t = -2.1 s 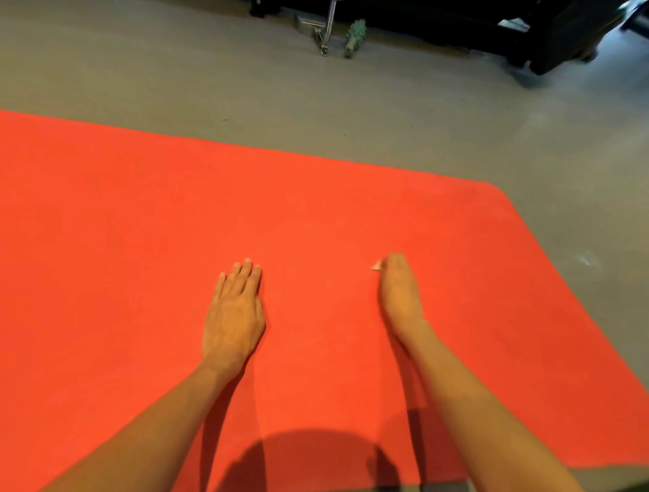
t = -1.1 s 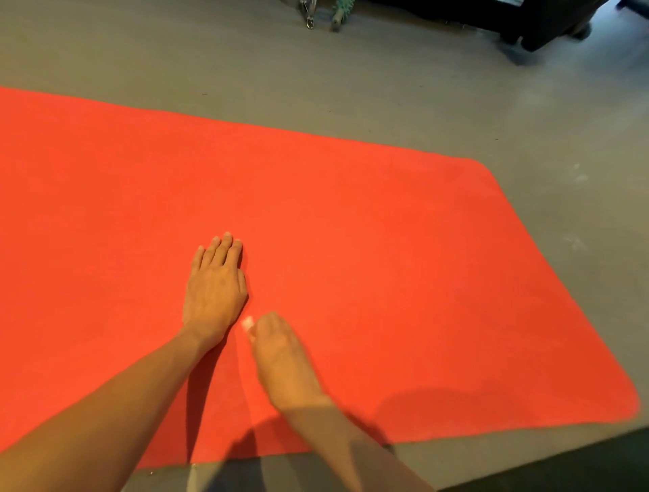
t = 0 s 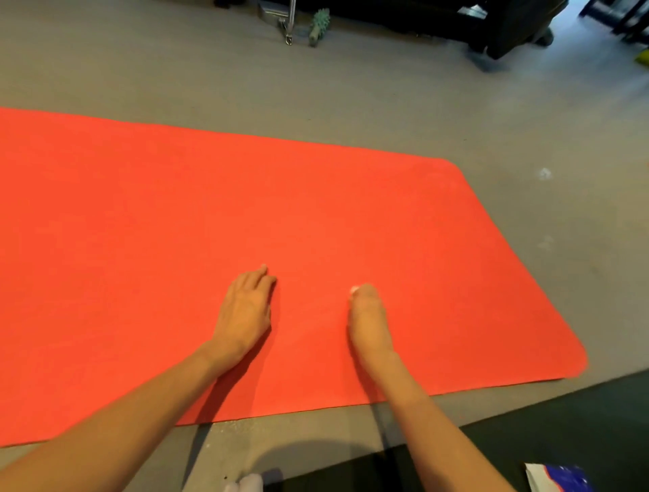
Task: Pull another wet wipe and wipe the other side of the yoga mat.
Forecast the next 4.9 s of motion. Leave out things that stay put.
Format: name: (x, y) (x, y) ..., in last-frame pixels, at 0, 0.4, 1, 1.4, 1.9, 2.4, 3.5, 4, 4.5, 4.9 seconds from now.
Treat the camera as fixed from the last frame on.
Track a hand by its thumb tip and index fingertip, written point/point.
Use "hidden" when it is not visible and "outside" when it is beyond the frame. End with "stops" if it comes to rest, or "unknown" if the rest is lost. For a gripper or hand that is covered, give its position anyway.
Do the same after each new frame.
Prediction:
small crumpled white wet wipe: (354, 290) (406, 323) (434, 345) (345, 327) (312, 347) (304, 352) (315, 350) (352, 307) (405, 312) (352, 306)
large red-orange yoga mat: (213, 252) (213, 252) (199, 260) (139, 241) (127, 240) (139, 240) (143, 245) (138, 245) (140, 263) (143, 264)
left hand: (258, 304)/(267, 287) (305, 373)/(299, 334) (323, 394)/(362, 385) (173, 379)/(246, 333) (175, 381)/(200, 315) (162, 409)/(191, 345) (212, 399)/(223, 372) (216, 401)/(226, 379) (237, 426)/(246, 412) (232, 433)/(254, 406)
right hand: (358, 296)/(356, 292) (411, 330)/(402, 330) (434, 358)/(431, 354) (341, 334)/(342, 331) (312, 359)/(305, 373) (302, 360)/(303, 378) (323, 364)/(317, 368) (362, 320)/(359, 322) (416, 322)/(409, 321) (366, 314)/(361, 319)

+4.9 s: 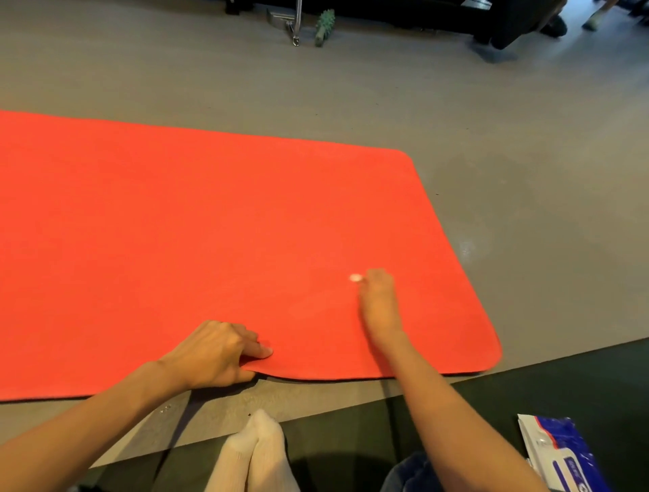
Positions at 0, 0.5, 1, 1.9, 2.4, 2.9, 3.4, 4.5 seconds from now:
small crumpled white wet wipe: (356, 278) (305, 292) (293, 309) (443, 324) (419, 322) (488, 290) (464, 348) (437, 278)
large red-orange yoga mat: (172, 241) (171, 241) (171, 240) (199, 236) (210, 235) (223, 236) (220, 238) (212, 260)
left hand: (253, 378)/(270, 359) (252, 375)/(267, 362) (251, 378)/(267, 367) (332, 392)/(340, 367) (355, 372)/(365, 342) (349, 377)/(347, 355) (347, 378)/(346, 357) (368, 393)/(349, 377)
right hand: (368, 285)/(364, 290) (321, 297)/(315, 296) (306, 317)/(304, 320) (457, 329)/(460, 331) (431, 324)/(438, 330) (502, 296)/(502, 295) (473, 345)/(469, 343) (446, 280)/(445, 279)

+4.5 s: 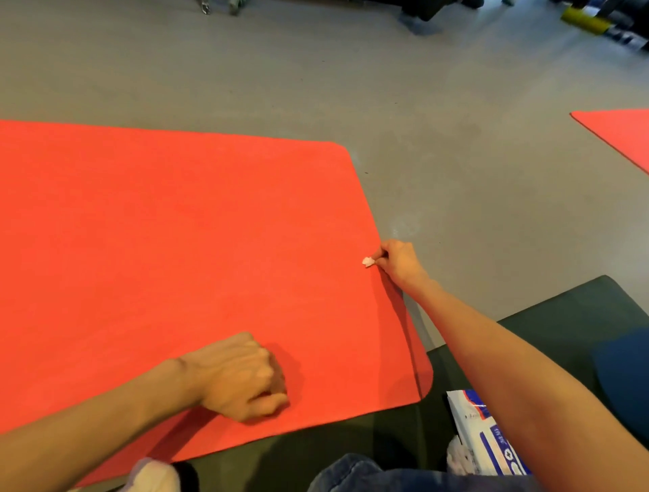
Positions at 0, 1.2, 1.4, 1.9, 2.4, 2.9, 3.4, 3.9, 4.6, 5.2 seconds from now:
small crumpled white wet wipe: (368, 262) (335, 153) (294, 144) (321, 144) (295, 140) (289, 140) (198, 190) (181, 205) (180, 233) (268, 194)
left hand: (285, 403)/(268, 387) (306, 266)/(302, 248) (305, 266)/(302, 246) (305, 263)/(306, 246) (178, 215)/(166, 205) (174, 214)/(164, 203) (163, 214)/(160, 203) (148, 220)/(159, 210) (139, 239)/(150, 219) (138, 240)/(148, 220)
right hand: (377, 263)/(376, 261) (332, 150)/(335, 160) (292, 144)/(296, 155) (328, 144)/(331, 148) (302, 141)/(304, 145) (300, 139)/(301, 144) (210, 184)/(209, 187) (194, 207)/(189, 205) (197, 237)/(188, 237) (279, 197)/(278, 194)

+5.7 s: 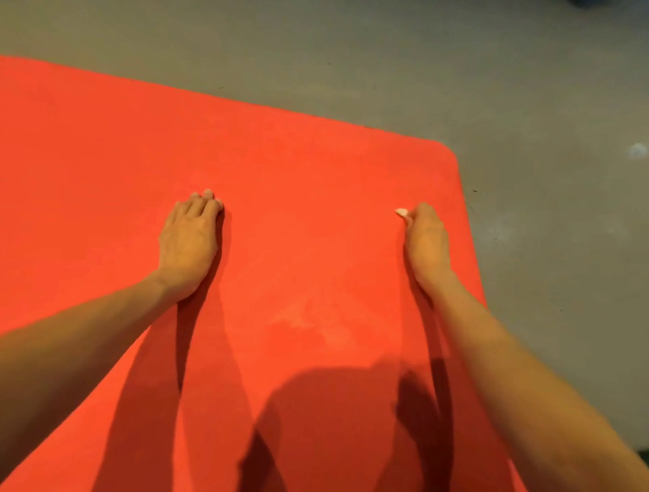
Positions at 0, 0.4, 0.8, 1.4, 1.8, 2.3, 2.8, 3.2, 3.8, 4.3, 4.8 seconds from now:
small crumpled white wet wipe: (403, 213) (230, 333) (401, 247) (419, 273) (349, 314) (301, 344) (334, 331) (436, 322) (264, 333) (236, 324) (252, 291)
left hand: (207, 220)/(214, 207) (227, 261)/(233, 245) (227, 276)/(235, 245) (236, 259)/(240, 246) (244, 308)/(248, 250) (244, 317)/(246, 248) (241, 320)/(246, 251) (240, 321)/(246, 257) (241, 294)/(246, 251) (221, 292)/(237, 253) (141, 281)/(157, 247)
right hand: (410, 215)/(413, 222) (244, 338)/(239, 338) (409, 254)/(410, 254) (430, 283)/(426, 283) (372, 331)/(361, 325) (315, 363)/(309, 358) (342, 353)/(331, 353) (458, 333)/(453, 333) (280, 354)/(275, 345) (237, 336)/(237, 339) (253, 295)/(256, 302)

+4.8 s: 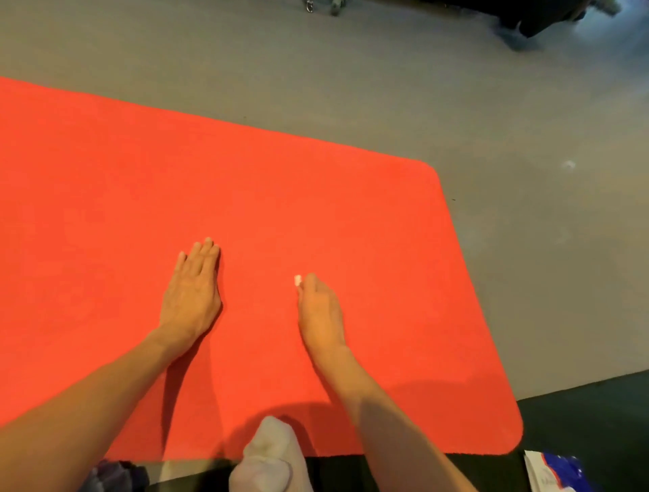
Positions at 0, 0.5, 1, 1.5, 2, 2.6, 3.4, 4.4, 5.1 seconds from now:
small crumpled white wet wipe: (298, 281) (300, 222) (279, 224) (274, 200) (212, 228) (369, 190) (437, 253) (480, 247) (432, 204)
large red-orange yoga mat: (162, 259) (162, 259) (162, 259) (162, 259) (162, 259) (162, 259) (162, 259) (219, 237) (227, 244)
left hand: (205, 278)/(211, 251) (189, 285)/(191, 251) (187, 280)/(195, 253) (215, 237)/(211, 226) (204, 225)/(208, 212) (214, 224)/(212, 222) (374, 334)/(376, 315) (422, 395)/(427, 371) (396, 288)/(391, 273)
right hand: (299, 284)/(302, 289) (306, 223)/(307, 229) (285, 227)/(286, 231) (279, 199)/(284, 201) (216, 233)/(219, 234) (377, 191)/(378, 194) (444, 256)/(449, 258) (482, 254)/(480, 262) (438, 207)/(440, 206)

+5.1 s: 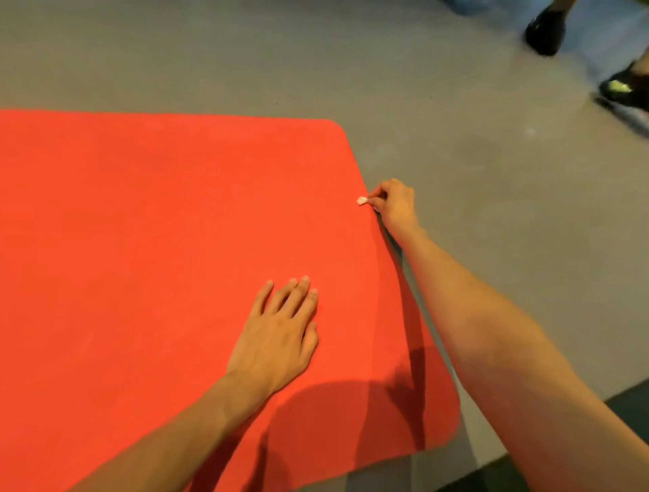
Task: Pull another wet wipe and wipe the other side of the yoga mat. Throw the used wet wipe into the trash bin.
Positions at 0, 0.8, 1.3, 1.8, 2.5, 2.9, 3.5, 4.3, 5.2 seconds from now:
small crumpled white wet wipe: (363, 201) (405, 321) (421, 385) (401, 399) (313, 337) (340, 311) (292, 314) (239, 344) hidden
large red-orange yoga mat: (117, 284) (75, 275) stops
left hand: (309, 327)/(308, 302) (303, 328)/(309, 291) (230, 380)/(240, 349) (170, 387)/(188, 355) (147, 390)/(184, 341) (140, 400)/(177, 337) (199, 319)/(209, 299) (197, 352)/(218, 312) outside
right hand: (370, 204)/(373, 202) (418, 338)/(416, 334) (435, 398)/(428, 396) (412, 416)/(402, 416) (320, 360)/(315, 347) (350, 323)/(349, 318) (312, 316)/(309, 308) (241, 347)/(266, 311) outside

